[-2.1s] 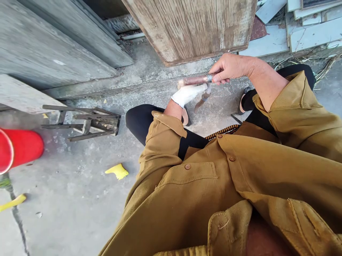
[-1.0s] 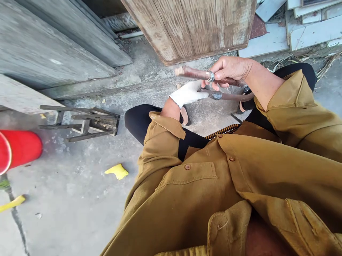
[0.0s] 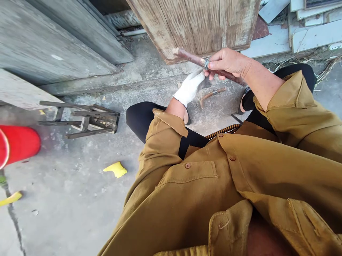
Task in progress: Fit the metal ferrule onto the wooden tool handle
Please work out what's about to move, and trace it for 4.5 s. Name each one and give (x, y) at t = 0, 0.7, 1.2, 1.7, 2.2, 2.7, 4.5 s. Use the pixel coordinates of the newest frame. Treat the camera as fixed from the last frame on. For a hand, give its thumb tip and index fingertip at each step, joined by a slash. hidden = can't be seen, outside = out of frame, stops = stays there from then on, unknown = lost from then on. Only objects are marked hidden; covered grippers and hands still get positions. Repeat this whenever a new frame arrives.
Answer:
straight wooden handle with wire wrap: (207, 65) (225, 92) (216, 51) (216, 91) (223, 63) (212, 64) (211, 68)
curved wooden stick with wire: (211, 94) (205, 106) (206, 103) (209, 103) (212, 102) (203, 99) (190, 97)
left hand: (208, 67)/(210, 79) (209, 84)/(207, 87) (215, 82)/(213, 87) unknown
right hand: (202, 69)/(208, 74) (227, 92)/(232, 92) (209, 54)/(218, 64) (216, 94)/(224, 94) (212, 70)/(225, 64) (207, 74)/(218, 75) (212, 73)/(212, 79)

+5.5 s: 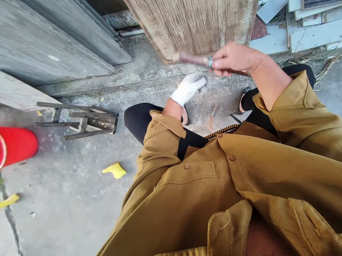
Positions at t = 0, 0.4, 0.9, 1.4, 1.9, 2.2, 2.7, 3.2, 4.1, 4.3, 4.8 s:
straight wooden handle with wire wrap: (212, 63) (220, 87) (216, 31) (213, 63) (217, 60) (217, 92) (213, 75) (223, 74) (220, 87) (219, 55) (231, 50)
curved wooden stick with wire: (212, 117) (220, 111) (220, 110) (215, 107) (228, 107) (224, 105) (218, 108) (217, 93) (208, 88) (211, 85) (206, 104)
left hand: (211, 82)/(209, 87) (206, 79)/(202, 85) (214, 87)/(213, 92) (204, 76)/(206, 80) (206, 92)/(207, 96) (199, 85)/(200, 88) (214, 78)/(212, 79) (205, 83)/(206, 86) (208, 77)/(207, 81) (214, 72)/(213, 78) (214, 91)/(215, 95)
right hand: (209, 57)/(214, 65) (222, 89)/(226, 90) (205, 38)/(217, 47) (209, 74)/(217, 76) (218, 64)/(225, 66) (220, 95)/(221, 96) (215, 83)/(217, 81) (224, 80)/(228, 78) (223, 89)/(226, 89) (215, 63)/(226, 68) (228, 57)/(232, 60)

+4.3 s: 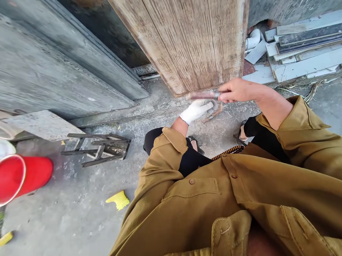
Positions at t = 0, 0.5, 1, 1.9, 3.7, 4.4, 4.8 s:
straight wooden handle with wire wrap: (218, 95) (227, 87) (219, 120) (221, 109) hidden (228, 102) (220, 116)
curved wooden stick with wire: (214, 114) (212, 129) (207, 119) (204, 128) (198, 127) stops
left hand: (216, 105)/(215, 108) (217, 118)/(218, 121) (207, 102)/(207, 105) (212, 106)/(212, 107) (210, 103)/(210, 107) (217, 112)/(215, 115) (215, 107)/(212, 110)
right hand: (216, 100)/(224, 103) (226, 92)/(229, 93) (217, 121)/(222, 119) (216, 105)/(222, 105) unknown

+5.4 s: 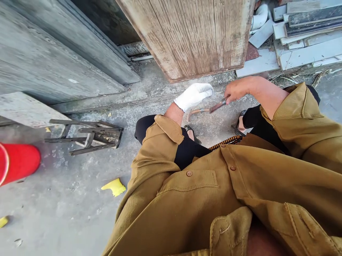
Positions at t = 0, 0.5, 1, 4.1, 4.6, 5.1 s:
straight wooden handle with wire wrap: (225, 101) (222, 66) (224, 108) hidden hidden (222, 72)
curved wooden stick with wire: (197, 112) (202, 116) (206, 121) (224, 118) (222, 124) (218, 124)
left hand: (212, 94)/(211, 97) (220, 95)/(219, 99) (213, 94)/(213, 97) (213, 90)/(211, 94) (216, 95)/(214, 100) (216, 85)/(213, 92)
right hand: (227, 101)/(230, 102) (217, 72)/(227, 76) (228, 108)/(229, 106) unknown

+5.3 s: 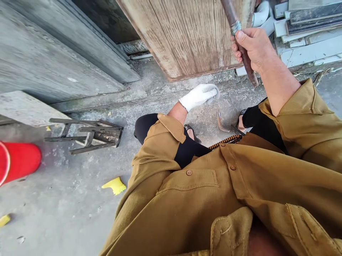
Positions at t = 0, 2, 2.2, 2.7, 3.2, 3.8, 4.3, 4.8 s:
straight wooden handle with wire wrap: (237, 31) (220, 57) (218, 63) (210, 55) (213, 24) (221, 58) (230, 65) (225, 59)
curved wooden stick with wire: (221, 124) (225, 116) (226, 116) (226, 115) stops
left hand: (220, 89)/(216, 96) (218, 80)/(214, 87) (213, 78)/(210, 85) (210, 75)/(215, 82) (215, 86)/(218, 88) (215, 102)/(217, 104) (221, 108)/(221, 107) (217, 111)/(219, 104)
right hand: (228, 30)/(221, 44) (211, 64)/(223, 71) (214, 68)/(223, 78) (205, 58)/(218, 72) (207, 24)/(214, 46) (201, 55)/(222, 68) (208, 64)/(228, 78) (204, 52)/(226, 70)

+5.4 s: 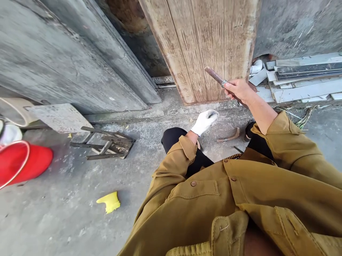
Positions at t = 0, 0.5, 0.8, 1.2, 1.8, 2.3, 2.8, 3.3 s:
straight wooden handle with wire wrap: (225, 85) (235, 111) (227, 101) (221, 95) (219, 96) (222, 91) (228, 119) (222, 102)
left hand: (217, 116)/(219, 116) (213, 112)/(215, 113) (213, 108)/(215, 108) (213, 105)/(214, 106) (215, 101)/(216, 103) (214, 103)/(216, 106) (216, 115)/(217, 117) (222, 114)/(221, 118)
right hand: (217, 81)/(224, 90) (229, 117)/(233, 115) (223, 106)/(226, 108) (215, 94)/(221, 100) (214, 97)/(220, 101) (218, 91)/(223, 97) (228, 122)/(230, 121) (220, 103)/(225, 108)

